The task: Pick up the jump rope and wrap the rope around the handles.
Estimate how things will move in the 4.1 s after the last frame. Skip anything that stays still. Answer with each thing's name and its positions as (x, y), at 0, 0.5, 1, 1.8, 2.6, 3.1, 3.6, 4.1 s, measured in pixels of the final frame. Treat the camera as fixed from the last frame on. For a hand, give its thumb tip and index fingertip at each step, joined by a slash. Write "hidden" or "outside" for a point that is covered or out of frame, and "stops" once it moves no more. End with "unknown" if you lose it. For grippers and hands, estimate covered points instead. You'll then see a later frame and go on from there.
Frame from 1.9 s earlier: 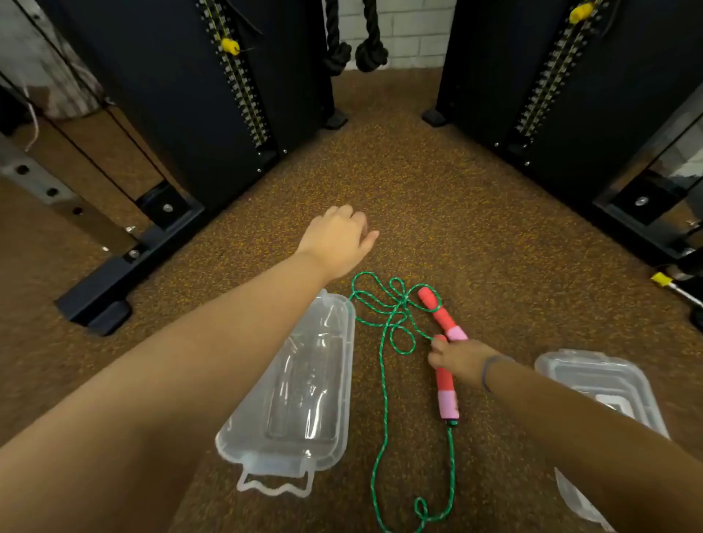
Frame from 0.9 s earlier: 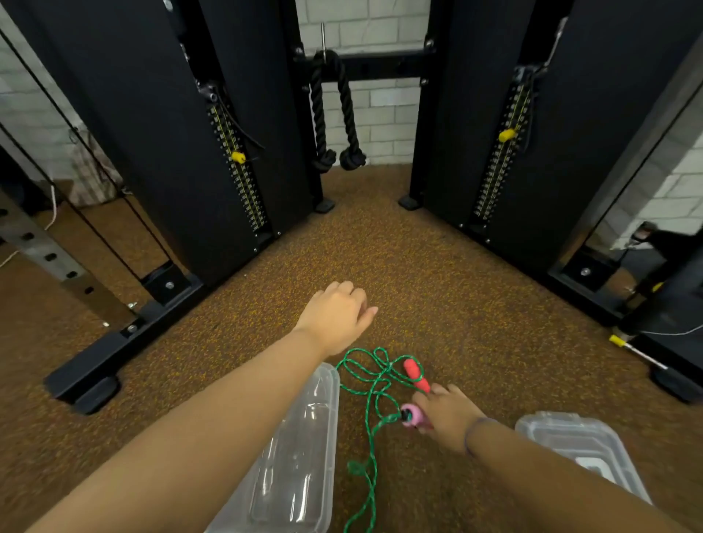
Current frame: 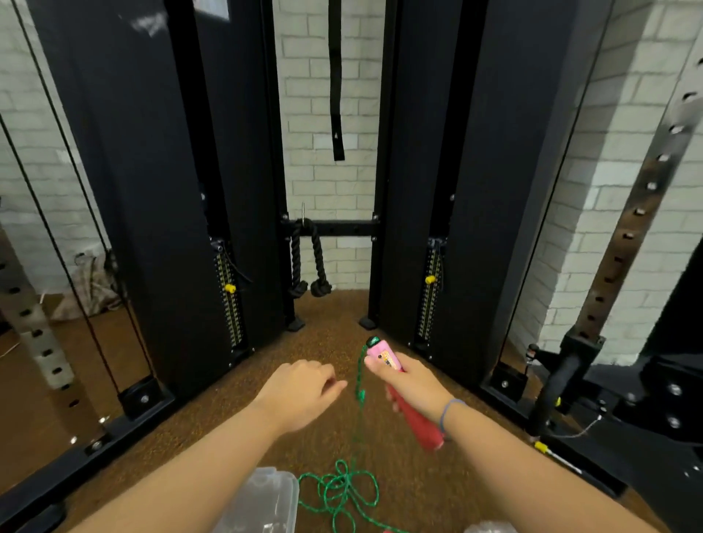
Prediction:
green jump rope with red and pink handles: (393, 379) (369, 374) (388, 316) (361, 385) (369, 387) (374, 354) (361, 372) (373, 388)
left hand: (348, 377)/(334, 379) (347, 350)/(360, 359) (372, 326)/(385, 314) (341, 385)/(323, 385) (334, 355)/(353, 364) (341, 345)/(343, 369) (339, 338)/(318, 353) (342, 307)/(324, 363)
right hand: (365, 360)/(377, 377) (355, 380)/(326, 355) (382, 338)/(328, 262) (339, 407)/(327, 388) (336, 379)/(303, 315) (352, 344)/(317, 283) (355, 392)/(332, 368) (368, 424)/(328, 397)

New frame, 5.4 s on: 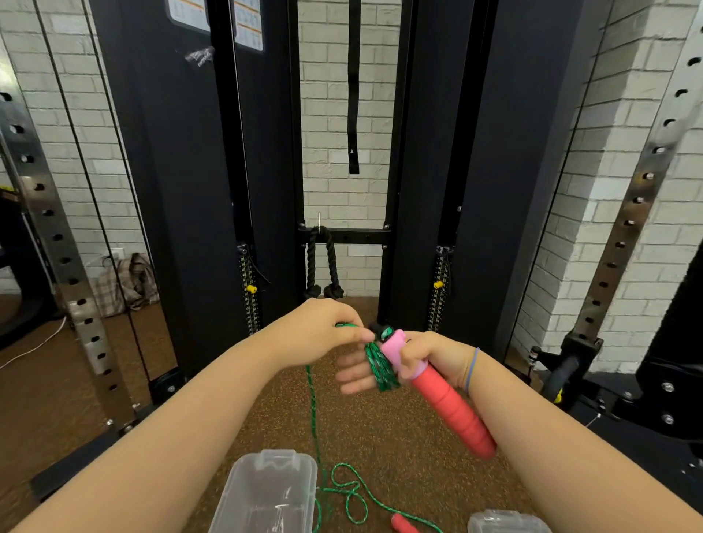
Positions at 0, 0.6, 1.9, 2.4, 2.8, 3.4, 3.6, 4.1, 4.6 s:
green jump rope with red and pink handles: (402, 365) (406, 355) (411, 396) (423, 370) (427, 348) (416, 367) (412, 384) (421, 381) (417, 366)
left hand: (376, 331)/(368, 346) (352, 339)/(362, 355) (376, 327)/(371, 348) (378, 358)/(390, 360) (391, 375)/(414, 361) (381, 366)/(392, 378) (382, 354)/(376, 372) (372, 341)/(384, 357) (388, 401)/(410, 379)
right hand: (398, 378)/(349, 368) (398, 349)/(356, 325) (412, 413)/(345, 397) (406, 361)/(362, 332) (412, 332)/(370, 285) (412, 374)/(368, 344) (408, 391)/(368, 374) (429, 392)/(390, 384) (417, 343)/(370, 303)

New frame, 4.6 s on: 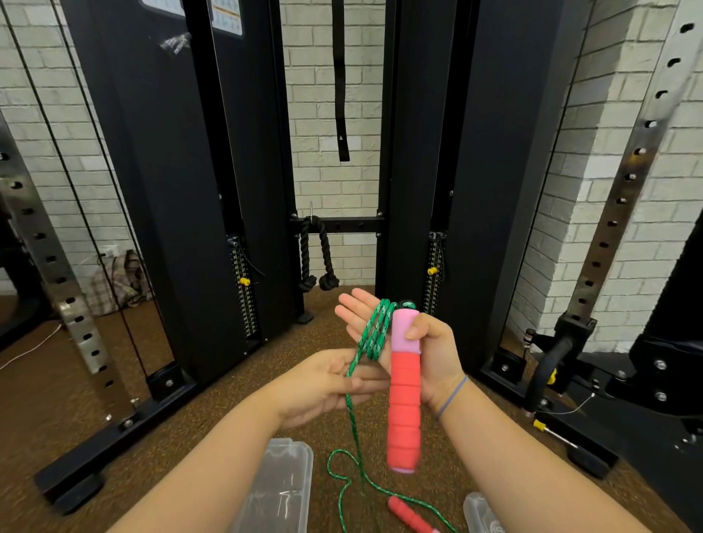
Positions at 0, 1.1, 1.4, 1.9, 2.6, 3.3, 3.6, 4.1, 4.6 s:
green jump rope with red and pink handles: (398, 352) (397, 378) (402, 366) (399, 337) (398, 350) (401, 378) (398, 354) (389, 335) (386, 332)
left hand: (369, 388)/(392, 365) (360, 322)/(357, 342) (355, 313)/(355, 340) (371, 357)/(389, 354) (363, 363)/(361, 379) (358, 323)/(344, 352) (345, 330)/(351, 366) (350, 340)/(352, 370) (354, 368)/(359, 375)
right hand: (394, 329)/(350, 290) (387, 382)/(334, 376) (411, 380)/(385, 369) (397, 322)/(348, 284) (396, 359)/(340, 318) (414, 384)/(377, 365) (394, 343)/(338, 308) (391, 281)/(340, 275) (384, 313)/(344, 279)

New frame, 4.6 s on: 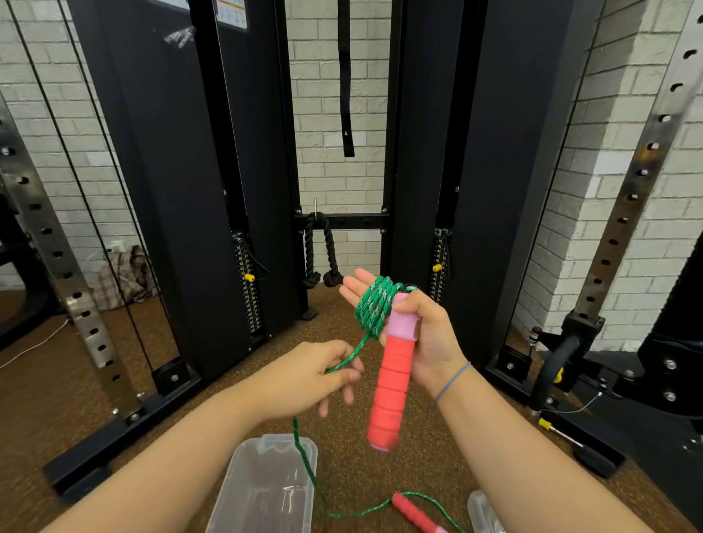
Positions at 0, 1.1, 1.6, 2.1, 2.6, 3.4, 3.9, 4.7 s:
green jump rope with red and pink handles: (393, 330) (398, 350) (374, 337) (375, 320) (379, 339) (390, 331) (385, 318) (380, 345)
left hand: (360, 366)/(365, 372) (346, 308)/(354, 329) (339, 337)/(359, 338) (349, 340)/(352, 352) (351, 327)/(352, 343) (347, 323)/(357, 330) (364, 336)/(382, 336) (360, 329)/(355, 347)
right hand: (391, 311)/(350, 275) (412, 367)/(377, 347) (364, 318)/(318, 290) (365, 317)/(329, 276) (370, 360)/(351, 343) (397, 335)/(348, 307) (386, 301)/(342, 261) (366, 347)/(334, 321)

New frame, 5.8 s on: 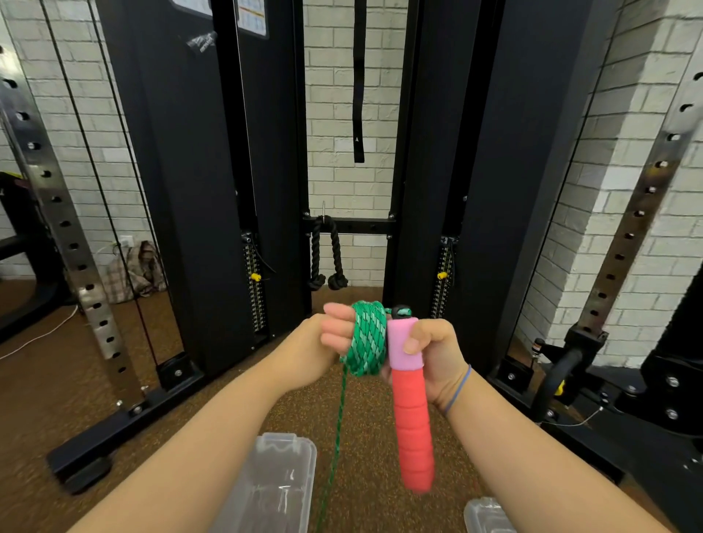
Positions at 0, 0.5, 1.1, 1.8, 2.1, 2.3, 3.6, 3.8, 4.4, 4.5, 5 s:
green jump rope with red and pink handles: (393, 354) (401, 314) (386, 333) (407, 342) (398, 337) (399, 329) (388, 374) (387, 370) (384, 347) (386, 341) (384, 334)
left hand: (344, 346)/(359, 342) (356, 369)/(381, 366) (366, 330)/(372, 346) (361, 289)/(375, 308) unknown
right hand: (397, 349)/(346, 338) (411, 299)/(348, 250) (377, 357)/(380, 349) (421, 346)/(367, 333) (424, 344)/(409, 346) (408, 330)/(387, 320) (400, 383)/(362, 392) (398, 373)/(359, 379) (408, 338)/(355, 317) (397, 313)/(341, 296) (389, 315)/(356, 279)

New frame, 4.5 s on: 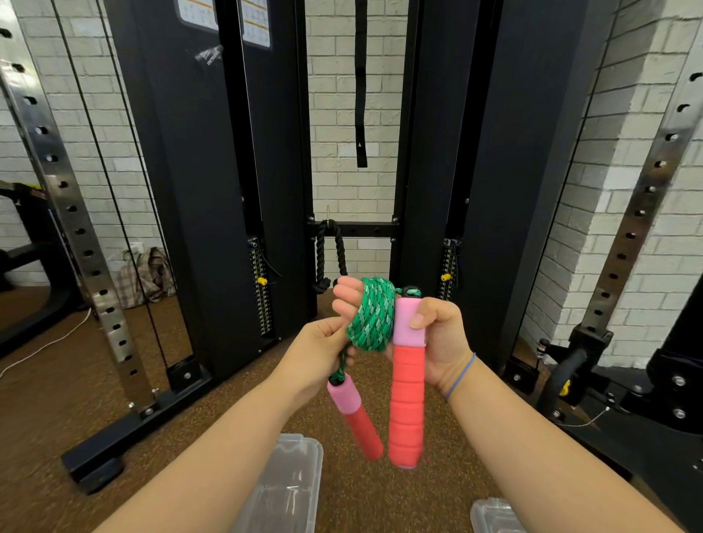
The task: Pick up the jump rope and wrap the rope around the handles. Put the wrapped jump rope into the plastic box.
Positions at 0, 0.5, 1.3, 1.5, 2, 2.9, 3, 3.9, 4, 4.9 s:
green jump rope with red and pink handles: (387, 339) (384, 332) (370, 369) (371, 381) (368, 396) (322, 400) (321, 404) (279, 411) (271, 418) (274, 510)
left hand: (356, 325)/(367, 342) (382, 361)/(379, 367) (357, 389)/(351, 348) (355, 414)/(369, 333) (338, 422)/(357, 380) (321, 392)/(323, 385) (318, 398)/(325, 389) (265, 375)/(269, 400) (258, 383)/(260, 407) (273, 478)/(273, 490)
right hand: (395, 311)/(343, 296) (389, 314)/(357, 280) (371, 382)/(372, 376) (371, 390)/(365, 394) (346, 402)/(336, 407) (322, 400)/(333, 348) (324, 393)/(331, 346) (282, 384)/(297, 362) (278, 392)/(291, 374) (276, 488)/(287, 475)

